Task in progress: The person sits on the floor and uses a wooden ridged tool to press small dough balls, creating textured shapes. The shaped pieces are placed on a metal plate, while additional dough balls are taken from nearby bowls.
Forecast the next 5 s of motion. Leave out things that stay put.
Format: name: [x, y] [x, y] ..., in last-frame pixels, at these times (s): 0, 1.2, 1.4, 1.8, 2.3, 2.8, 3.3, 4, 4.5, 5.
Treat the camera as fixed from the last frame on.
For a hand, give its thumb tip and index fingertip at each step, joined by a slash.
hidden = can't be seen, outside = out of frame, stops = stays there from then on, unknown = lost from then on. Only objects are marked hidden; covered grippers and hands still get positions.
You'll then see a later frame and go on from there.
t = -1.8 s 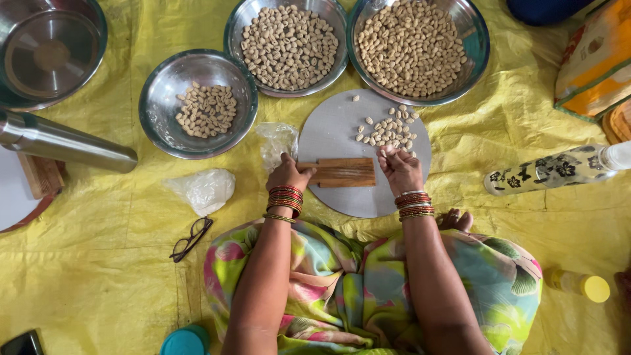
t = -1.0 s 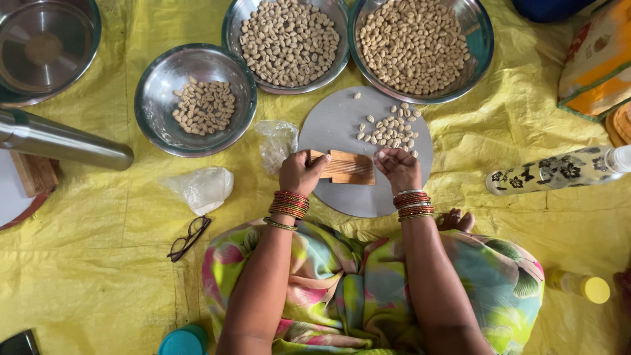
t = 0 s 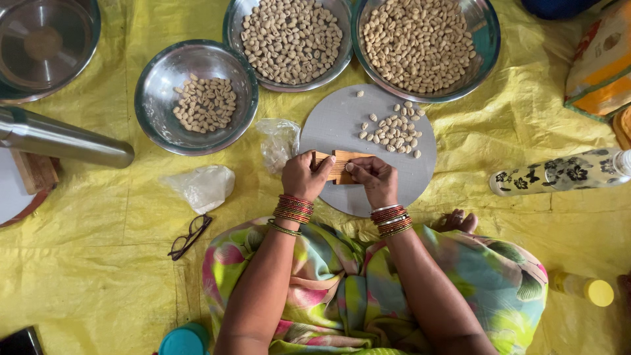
ridged wooden paddle: [343, 167] [345, 179] [346, 182] [348, 181] [349, 178] [348, 176] [354, 175] [346, 167] stops
left hand: [334, 156]/[320, 163] [331, 158]/[318, 164] [331, 158]/[317, 164] [329, 156]/[316, 161] [330, 156]/[317, 165] [322, 157]/[303, 171] [320, 157]/[301, 172] [325, 164]/[330, 158] [346, 160]/[353, 140] [347, 161]/[358, 160]
right hand: [352, 167]/[353, 164] [364, 167]/[362, 166] [366, 168]/[366, 167] [368, 170]/[367, 168] [357, 163]/[362, 163] [362, 164]/[363, 161] [373, 164]/[374, 162] [398, 147]/[394, 139] [346, 181]/[342, 165] [352, 176]/[348, 165]

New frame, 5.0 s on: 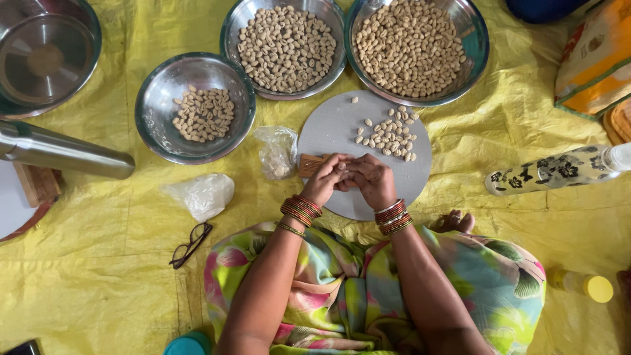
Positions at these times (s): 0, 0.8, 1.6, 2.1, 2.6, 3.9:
ridged wooden paddle: [315, 164] [315, 164] [315, 164] [315, 164] [338, 176] [338, 180]
small dough piece: hidden [380, 148] [389, 150] [389, 148] [381, 154] [369, 160]
left hand: [342, 164]/[353, 163] [330, 169]/[327, 154] [318, 157]/[313, 156] [307, 163]/[292, 155] [310, 166]/[292, 158] [322, 156]/[308, 171]
right hand: [348, 178]/[343, 168] [384, 150]/[382, 144] [390, 148]/[391, 143] [389, 145]/[387, 144] [382, 152]/[378, 150] [370, 157]/[366, 155]

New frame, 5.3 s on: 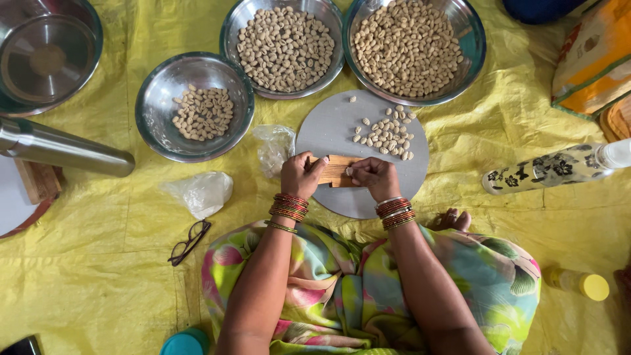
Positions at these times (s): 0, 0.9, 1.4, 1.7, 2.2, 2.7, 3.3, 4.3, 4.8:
small dough piece: [349, 171] [359, 170] [362, 170] [361, 171] hidden hidden hidden hidden hidden
left hand: [327, 158]/[314, 168] [326, 157]/[312, 172] [325, 157]/[308, 171] [317, 157]/[301, 171] [306, 163]/[291, 169] [309, 170]/[314, 160] [336, 163]/[340, 147] [341, 167]/[331, 158] [324, 160]/[316, 145]
right hand: [354, 170]/[353, 168] [366, 171]/[364, 168] [370, 172]/[367, 169] [369, 164]/[369, 164] [382, 159]/[380, 156] [427, 156]/[424, 143] [341, 180]/[338, 160] [350, 169]/[347, 165] [387, 147]/[386, 144]

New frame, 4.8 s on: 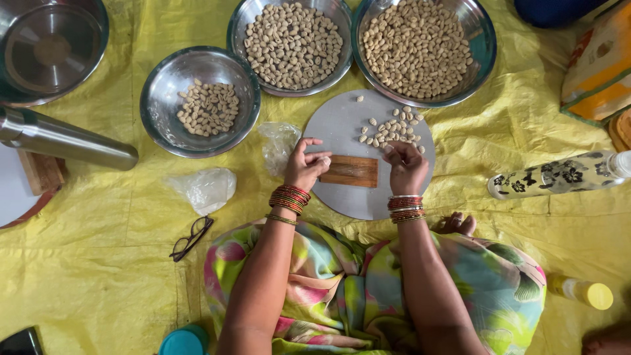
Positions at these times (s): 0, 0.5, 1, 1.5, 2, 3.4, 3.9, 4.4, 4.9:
small dough piece: [387, 148] [383, 150] [392, 146] [382, 153] [370, 158] [369, 160] [356, 164] [353, 165] [359, 164]
lump of dough: [325, 162] [322, 167] [309, 170] hidden hidden hidden hidden hidden hidden
left hand: [327, 159]/[320, 144] [323, 163]/[322, 149] [311, 149]/[314, 168] [309, 162]/[291, 160] [316, 162]/[294, 165] [324, 150]/[319, 160] [324, 152]/[318, 164] stops
right hand: [390, 147]/[390, 144] [386, 149]/[387, 148] [395, 148]/[386, 149] [382, 151]/[379, 149] [369, 155]/[364, 159] [371, 160]/[370, 155] [357, 166]/[355, 162] [357, 167]/[356, 161] [365, 164]/[363, 162]

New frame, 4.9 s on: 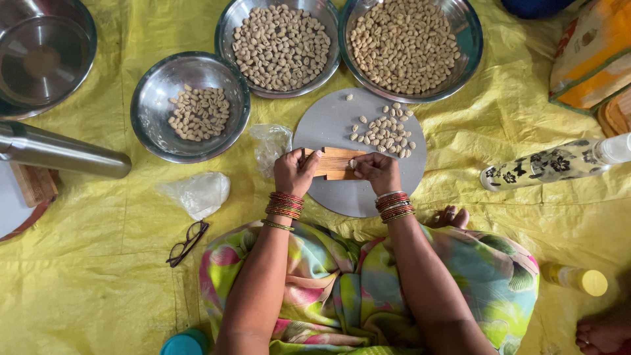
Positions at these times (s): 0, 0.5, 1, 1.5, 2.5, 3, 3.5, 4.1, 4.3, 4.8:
small dough piece: [353, 163] [356, 163] [362, 164] [369, 164] [415, 146] [417, 140] stops
left hand: [319, 151]/[311, 166] [319, 151]/[313, 163] [320, 152]/[315, 163] [315, 152]/[301, 166] [309, 164]/[299, 168] [322, 163]/[327, 160] [336, 161]/[335, 144] [339, 164]/[335, 146] [342, 164]/[336, 146] [342, 169]/[336, 152]
right hand: [359, 163]/[358, 161] [364, 163]/[362, 161] [371, 164]/[368, 161] [375, 154]/[369, 158] [429, 144]/[428, 140] [423, 147]/[420, 137] [340, 179]/[335, 161] [348, 174]/[341, 166] [350, 172]/[344, 164] [360, 160]/[357, 155]

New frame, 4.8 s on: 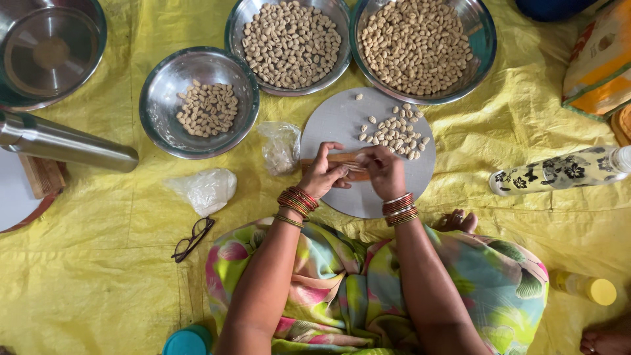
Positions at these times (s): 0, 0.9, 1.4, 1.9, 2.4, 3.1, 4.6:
small dough piece: hidden [386, 144] [384, 142] [376, 152] [367, 156] [357, 162] [353, 164]
left hand: [346, 168]/[341, 150] [303, 157]/[313, 158] [302, 148]/[302, 154] [313, 167]/[292, 159] [326, 155]/[316, 166] stops
right hand: [365, 159]/[362, 154] [388, 144]/[388, 139] [386, 145]/[381, 139] [376, 151]/[374, 149] [367, 155]/[364, 153] [361, 161]/[357, 157] [360, 163]/[357, 161]

